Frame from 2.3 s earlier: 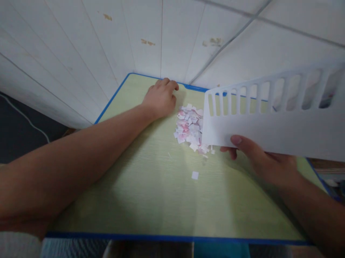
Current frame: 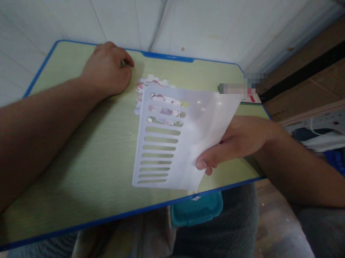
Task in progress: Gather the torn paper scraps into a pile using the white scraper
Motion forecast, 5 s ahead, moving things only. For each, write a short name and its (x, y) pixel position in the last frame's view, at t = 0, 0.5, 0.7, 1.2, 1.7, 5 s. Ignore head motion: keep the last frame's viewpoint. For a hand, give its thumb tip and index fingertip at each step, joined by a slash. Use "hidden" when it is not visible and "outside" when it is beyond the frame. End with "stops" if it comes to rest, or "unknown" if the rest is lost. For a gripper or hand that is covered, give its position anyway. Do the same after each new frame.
white slotted plastic scraper: (182, 138) (181, 140) (185, 144) (182, 136) (182, 142) (213, 90)
left hand: (127, 68)/(132, 65) (128, 68)/(133, 66) (129, 67)/(133, 65) (128, 68)/(133, 66) (129, 67)/(134, 66) (130, 68)/(139, 70)
right hand: (196, 173)/(205, 175) (193, 171)/(201, 174) (197, 178)/(207, 179) (194, 172)/(202, 173) (192, 174)/(204, 176) (182, 132)/(195, 138)

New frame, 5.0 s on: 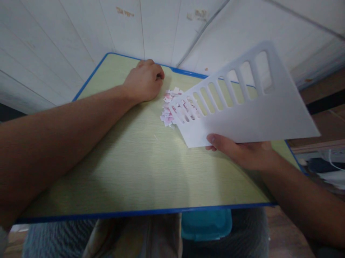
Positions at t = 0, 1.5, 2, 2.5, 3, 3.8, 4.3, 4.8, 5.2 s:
white slotted plastic scraper: (238, 110) (240, 103) (250, 96) (246, 98) (234, 112) (217, 143) (213, 134) (207, 146) (224, 113)
right hand: (203, 141)/(214, 149) (205, 129)/(212, 144) (213, 120)/(219, 135) (206, 127)/(215, 144) (201, 141)/(211, 156) (188, 194)/(194, 187) (187, 175)/(199, 191) (185, 196)/(188, 198) (200, 149)/(214, 160)

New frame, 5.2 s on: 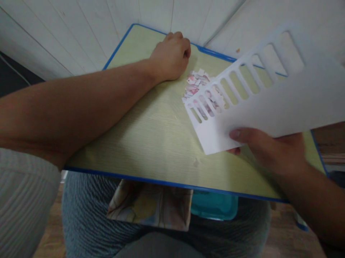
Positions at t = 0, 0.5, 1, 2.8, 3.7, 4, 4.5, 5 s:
white slotted plastic scraper: (256, 97) (223, 120) hidden (289, 79) (278, 82) (276, 83) (265, 88) (281, 79)
right hand: (219, 134)/(233, 146) (206, 151)/(224, 163) unknown

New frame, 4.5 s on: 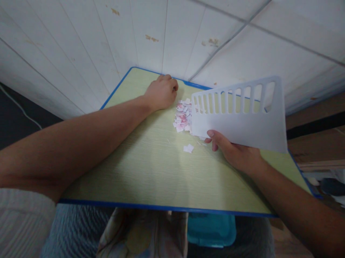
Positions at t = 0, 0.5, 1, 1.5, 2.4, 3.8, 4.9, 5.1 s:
white slotted plastic scraper: (238, 115) (247, 110) (247, 109) (242, 112) (240, 119) (252, 110) (269, 167) (259, 166)
left hand: (172, 91)/(178, 92) (173, 91)/(178, 92) (174, 92)/(179, 91) (174, 92)/(179, 93) (181, 90)/(181, 91) (172, 90)/(173, 92) (159, 102)/(163, 100) (159, 102)/(162, 100)
right hand: (207, 132)/(216, 151) (212, 128)/(218, 145) (213, 125)/(218, 144) (210, 129)/(220, 148) (210, 143)/(220, 158) (217, 136)/(228, 153) (238, 174)/(244, 194) (234, 173)/(237, 194)

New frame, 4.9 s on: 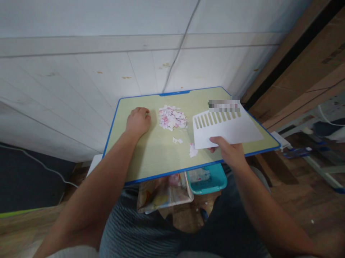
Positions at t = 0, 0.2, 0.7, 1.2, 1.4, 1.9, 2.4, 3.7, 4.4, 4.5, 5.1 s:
white slotted plastic scraper: (222, 128) (217, 129) (220, 121) (221, 123) (217, 125) (219, 123) (219, 126) (213, 128) (213, 129) (214, 129) (212, 134)
right hand: (209, 140)/(216, 150) (205, 140)/(212, 152) (202, 135)/(208, 149) (202, 136)/(207, 149) (202, 136)/(207, 147) (207, 136)/(212, 142) (210, 139)/(215, 142) (202, 142)/(212, 152) (203, 143)/(212, 150) (203, 144)/(211, 150) (204, 148)/(210, 148)

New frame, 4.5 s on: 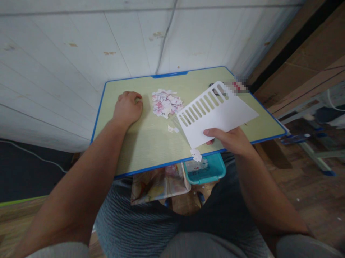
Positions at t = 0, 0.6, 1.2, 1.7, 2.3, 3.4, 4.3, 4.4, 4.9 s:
white slotted plastic scraper: (214, 115) (211, 120) (205, 130) (206, 130) (210, 118) (205, 106) (215, 113) (208, 106) (215, 120)
left hand: (139, 102)/(142, 99) (138, 102)/(142, 100) (137, 101)/(140, 99) (136, 103)/(137, 102) (129, 100)/(131, 100) (143, 90)/(145, 84) (145, 91)/(148, 88) stops
right hand: (202, 132)/(210, 139) (202, 137)/(209, 137) (201, 145)/(204, 146) (200, 143)/(206, 153) (200, 133)/(202, 144) (190, 119)/(194, 131) (202, 127)/(208, 136) (195, 122)/(199, 131) (206, 135)/(215, 141)

